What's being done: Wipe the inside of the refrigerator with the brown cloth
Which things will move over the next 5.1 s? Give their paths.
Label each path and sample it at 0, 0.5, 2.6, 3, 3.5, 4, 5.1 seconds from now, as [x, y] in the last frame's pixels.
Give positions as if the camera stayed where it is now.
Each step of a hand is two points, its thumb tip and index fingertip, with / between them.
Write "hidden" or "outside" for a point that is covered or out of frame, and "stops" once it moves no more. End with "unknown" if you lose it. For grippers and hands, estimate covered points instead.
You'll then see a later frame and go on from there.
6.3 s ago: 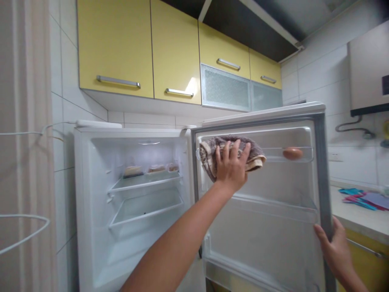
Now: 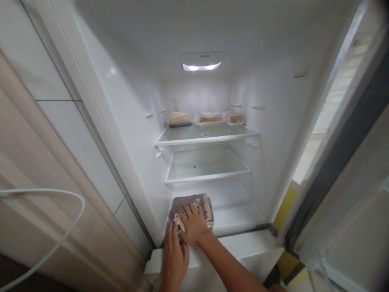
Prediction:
brown patterned cloth: [192, 213] [206, 213] [235, 205] [230, 214] [205, 214] [187, 204] [214, 210]
left hand: [181, 243]/[175, 224] [179, 247]/[186, 229] [178, 246]/[184, 230] [180, 245]/[185, 230] [179, 241]/[183, 226] stops
right hand: [178, 235]/[178, 213] [194, 233]/[195, 211] [225, 206]/[226, 197] [215, 223]/[218, 207] [189, 229]/[192, 210] [173, 215]/[176, 201] [201, 221]/[202, 207]

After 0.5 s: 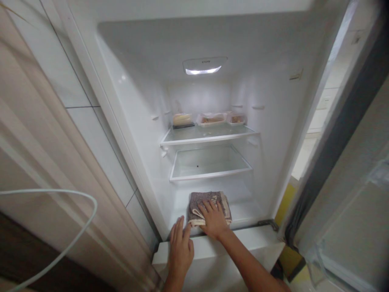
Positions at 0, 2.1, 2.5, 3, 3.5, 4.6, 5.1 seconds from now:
brown patterned cloth: [209, 208] [237, 201] [232, 209] [208, 210] [191, 200] [217, 206] [192, 184]
right hand: [198, 226]/[198, 206] [227, 202]/[228, 194] [217, 217]/[220, 203] [193, 222]/[196, 206] [178, 210]/[180, 198] [205, 216]/[205, 203] [180, 190]/[184, 182]

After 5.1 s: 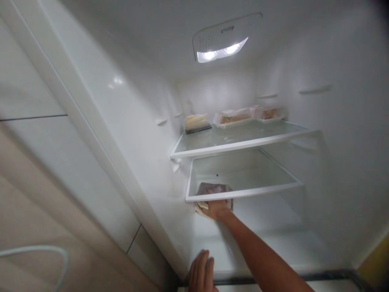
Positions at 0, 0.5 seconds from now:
brown patterned cloth: [213, 199] [256, 191]
right hand: [199, 207]/[203, 195] [243, 197]/[246, 188]

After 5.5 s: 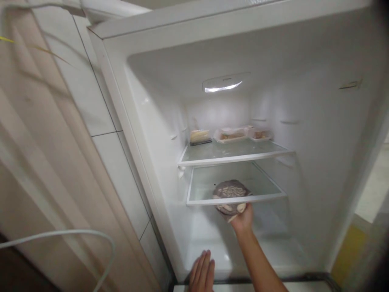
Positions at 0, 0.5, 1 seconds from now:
brown patterned cloth: [231, 199] [221, 219] [284, 187]
right hand: [244, 194]/[232, 188] [230, 213]/[219, 206] [273, 202]/[275, 189]

